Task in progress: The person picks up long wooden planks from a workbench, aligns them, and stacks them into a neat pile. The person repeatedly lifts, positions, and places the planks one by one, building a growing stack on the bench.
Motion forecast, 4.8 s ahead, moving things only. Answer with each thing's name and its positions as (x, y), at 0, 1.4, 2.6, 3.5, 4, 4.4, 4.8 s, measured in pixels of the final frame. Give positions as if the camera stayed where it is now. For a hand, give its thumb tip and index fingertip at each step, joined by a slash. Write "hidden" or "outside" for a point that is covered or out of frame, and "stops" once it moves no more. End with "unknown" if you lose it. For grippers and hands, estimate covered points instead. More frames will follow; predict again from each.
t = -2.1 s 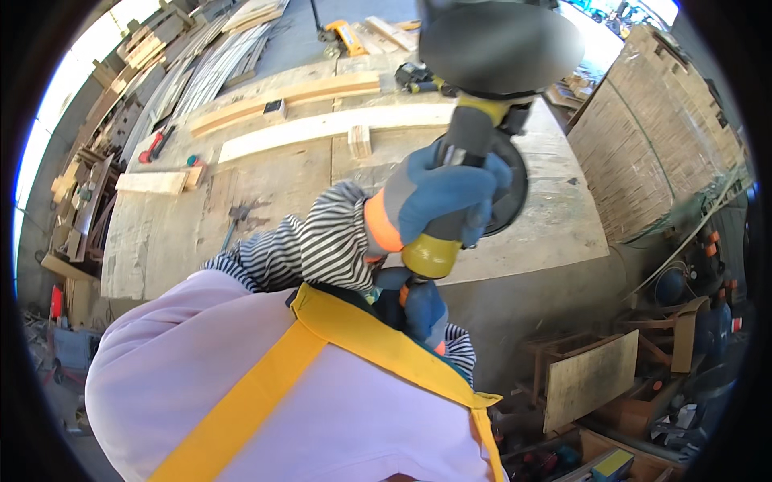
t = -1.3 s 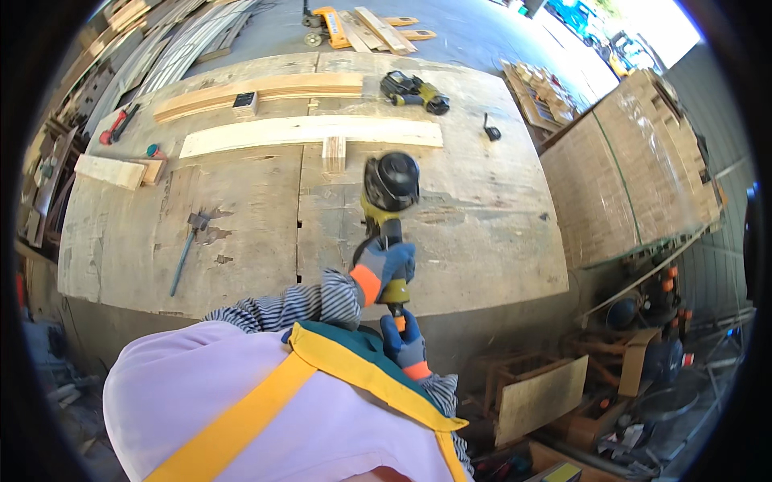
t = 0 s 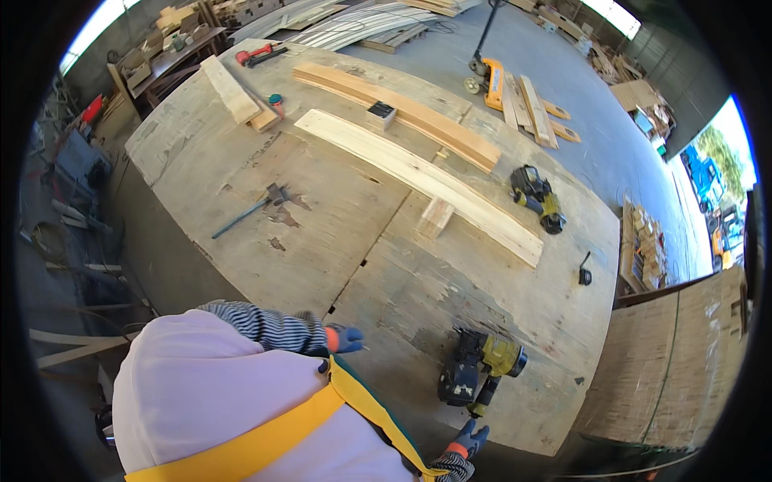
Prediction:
hammer: (250, 211) (246, 201) (338, 273) (402, 325) hidden hidden hidden
pale wooden plank: (228, 88) (228, 88) (228, 88) (228, 88) (228, 88) (216, 88) (209, 89)
left hand: (358, 348)/(356, 339) (247, 245)/(247, 231) (232, 262)/(227, 267) (239, 258)/(240, 258) (212, 186)/(209, 173) stops
right hand: (469, 417)/(484, 422) (319, 327)/(336, 328) (330, 298)/(325, 301) (320, 298)/(346, 288) (240, 157)/(258, 134) (252, 132)/(268, 107) (247, 144)/(264, 119)

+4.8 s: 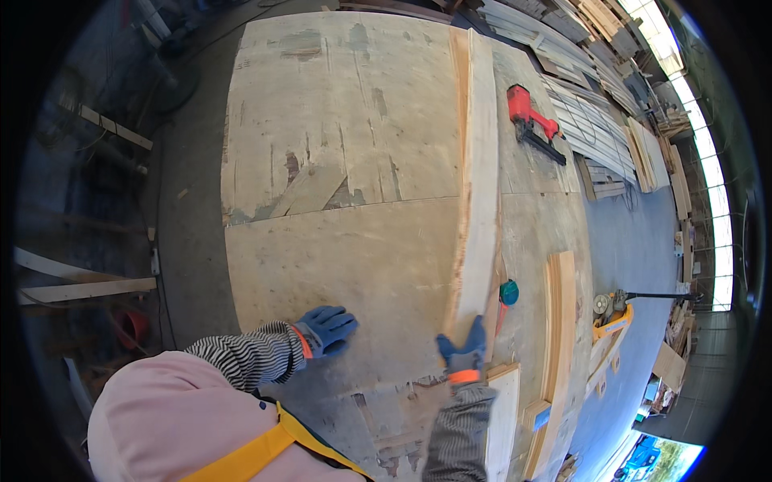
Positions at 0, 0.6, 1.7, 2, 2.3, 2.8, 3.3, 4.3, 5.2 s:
pale wooden plank: (479, 187) (395, 247) (399, 220) (399, 220) (399, 220) (399, 220) (399, 220) (399, 220) hidden
tan plank with seam: (460, 108) (460, 108) (438, 219) (406, 279) (405, 276) (393, 242) stops
reddish-brown plank: hidden (490, 202) (490, 202) (490, 202) (490, 202) (490, 202) (487, 196) (395, 421) outside
left hand: (343, 343)/(354, 323) (338, 319)/(340, 289) (353, 316)/(355, 287) (360, 313)/(358, 291) (388, 308)/(383, 302) (353, 284)/(347, 259) (350, 293)/(349, 268) (350, 353)/(346, 343) (361, 431)/(359, 422)
right hand: (433, 341)/(478, 318) (360, 425)/(402, 403) (369, 393)/(404, 364) (348, 449)/(384, 433) (344, 448)/(378, 435) (398, 392)/(436, 377) (448, 322)/(492, 307) (328, 480)/(370, 473) outside

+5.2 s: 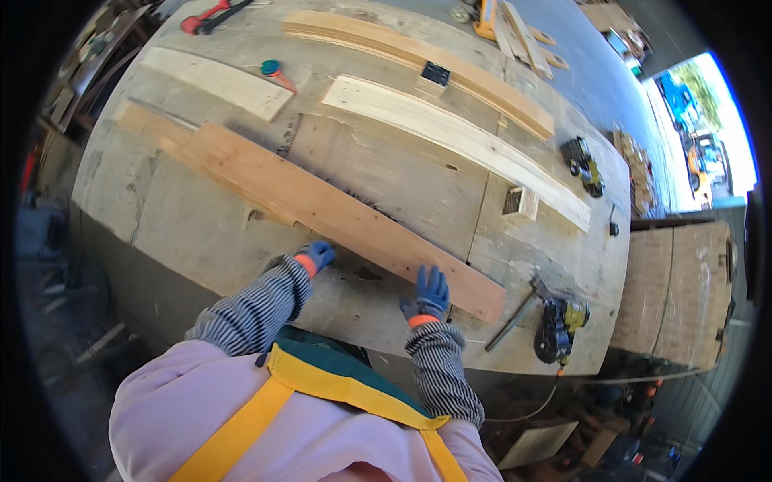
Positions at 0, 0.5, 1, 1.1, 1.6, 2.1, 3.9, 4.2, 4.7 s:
tan plank with seam: (163, 133) (163, 133) (163, 133) (196, 147) (173, 156) (160, 148) stops
reddish-brown plank: (350, 223) (298, 195) (302, 140) (305, 143) (347, 191) (397, 221) (388, 238) (372, 239) (372, 239)
whitish wooden plank: (464, 139) (464, 139) (464, 139) (464, 139) (464, 139) (464, 139) (464, 139) (464, 139) (442, 137)
left hand: (333, 253)/(330, 251) (332, 284)/(336, 280) (322, 190)/(320, 200) (308, 186)/(300, 197) (216, 201)/(223, 197) (223, 181)/(214, 164) (246, 203)/(230, 187) (237, 189)/(227, 182) (239, 194)/(231, 184)
right hand: (401, 301)/(422, 267) (359, 261)/(363, 213) (376, 229)/(392, 174) (376, 234)/(393, 180) (402, 247)/(400, 198) (408, 252)/(415, 205) (439, 239)/(449, 229) (442, 214)/(461, 194) (439, 160)/(445, 120)

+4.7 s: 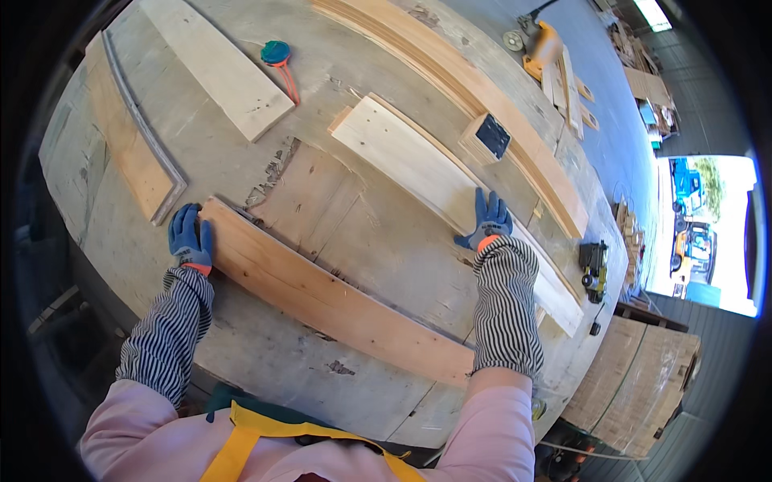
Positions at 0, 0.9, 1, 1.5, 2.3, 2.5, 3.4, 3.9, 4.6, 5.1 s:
whitish wooden plank: (464, 199) (465, 240) (453, 277) (358, 324) (374, 310) (367, 300) (376, 335) (360, 339) (364, 343) (345, 338)
left hand: (203, 223)/(194, 207) (283, 172)/(286, 151) (256, 200)/(259, 178) (165, 206)/(170, 192) (180, 189)/(186, 179) (182, 185)/(187, 177) (142, 191)/(143, 192) (127, 209)/(130, 212) (126, 212)/(127, 213) (125, 221)/(126, 223)
right hand: (457, 241)/(481, 192) (464, 284)/(475, 223) (440, 315)/(451, 251) (313, 345)/(318, 287) (318, 311)/(352, 270) (334, 307)/(369, 277) (522, 364)/(519, 365) (508, 367)/(504, 367) (507, 374)/(503, 375) (509, 370)/(508, 370)

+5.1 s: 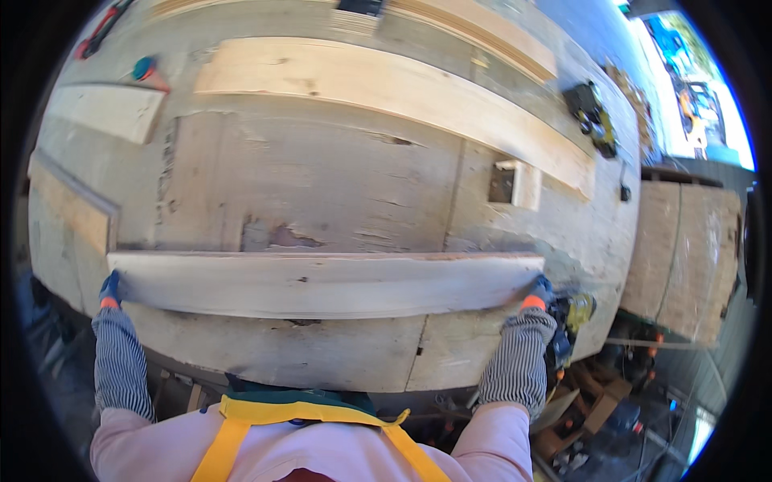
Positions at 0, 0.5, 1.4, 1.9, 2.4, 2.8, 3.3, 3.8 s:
whitish wooden plank: (326, 286) (304, 275) (259, 263) (297, 270) (314, 279) stops
light yellowish plank: (410, 90) (410, 90) (410, 90) (410, 90) (410, 90) (409, 101) (391, 102) (387, 95)
left hand: (113, 268)/(116, 270) (143, 251)/(137, 253) (147, 267)/(145, 259) (153, 268)/(148, 260) (236, 235)/(221, 205) (234, 243)/(224, 213) (236, 247)/(227, 217) (240, 245)/(230, 218)
right hand: (540, 271)/(540, 271) (557, 259)/(575, 268) (353, 295)/(339, 250) (347, 299)/(332, 256) (350, 250)/(359, 185) (410, 140)/(421, 81) (396, 136)/(403, 78) (420, 119)/(433, 64)

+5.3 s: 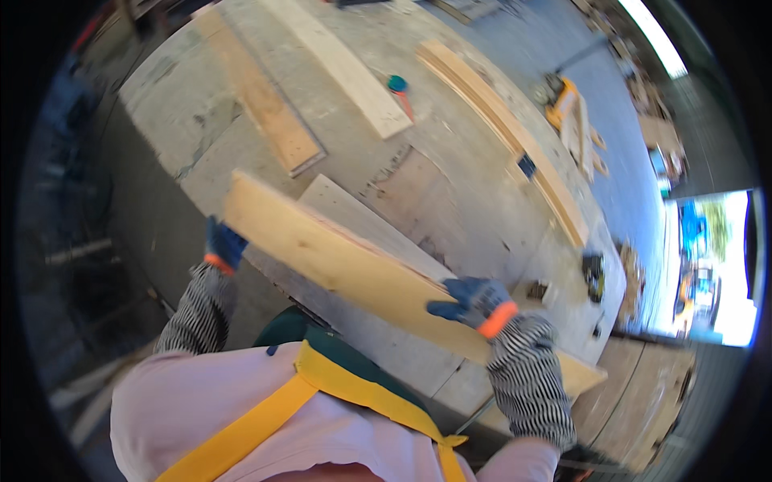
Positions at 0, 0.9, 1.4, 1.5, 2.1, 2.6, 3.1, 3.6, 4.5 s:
whitish wooden plank: (380, 235) (380, 235) (380, 235) (380, 235) (447, 268) (420, 253) (332, 253) (328, 253) (357, 295)
light yellowish plank: (392, 289) (367, 295) (363, 296) (371, 303) (371, 303) (371, 303) hidden hidden hidden
left hand: (212, 215)/(237, 209) (230, 198)/(238, 201) (241, 218)/(234, 222) (256, 210)/(252, 202) (332, 229)/(347, 201) (333, 230)/(344, 200) (260, 252)/(278, 222) (269, 250)/(293, 219) (246, 267)/(264, 229)
right hand: (431, 309)/(446, 295) (362, 271)/(385, 261) (384, 322)/(403, 322) (404, 325)/(427, 321) (448, 313)/(464, 285) (454, 312)/(468, 303) (402, 335)/(419, 327) (394, 329)/(415, 294) (369, 336)/(386, 304)

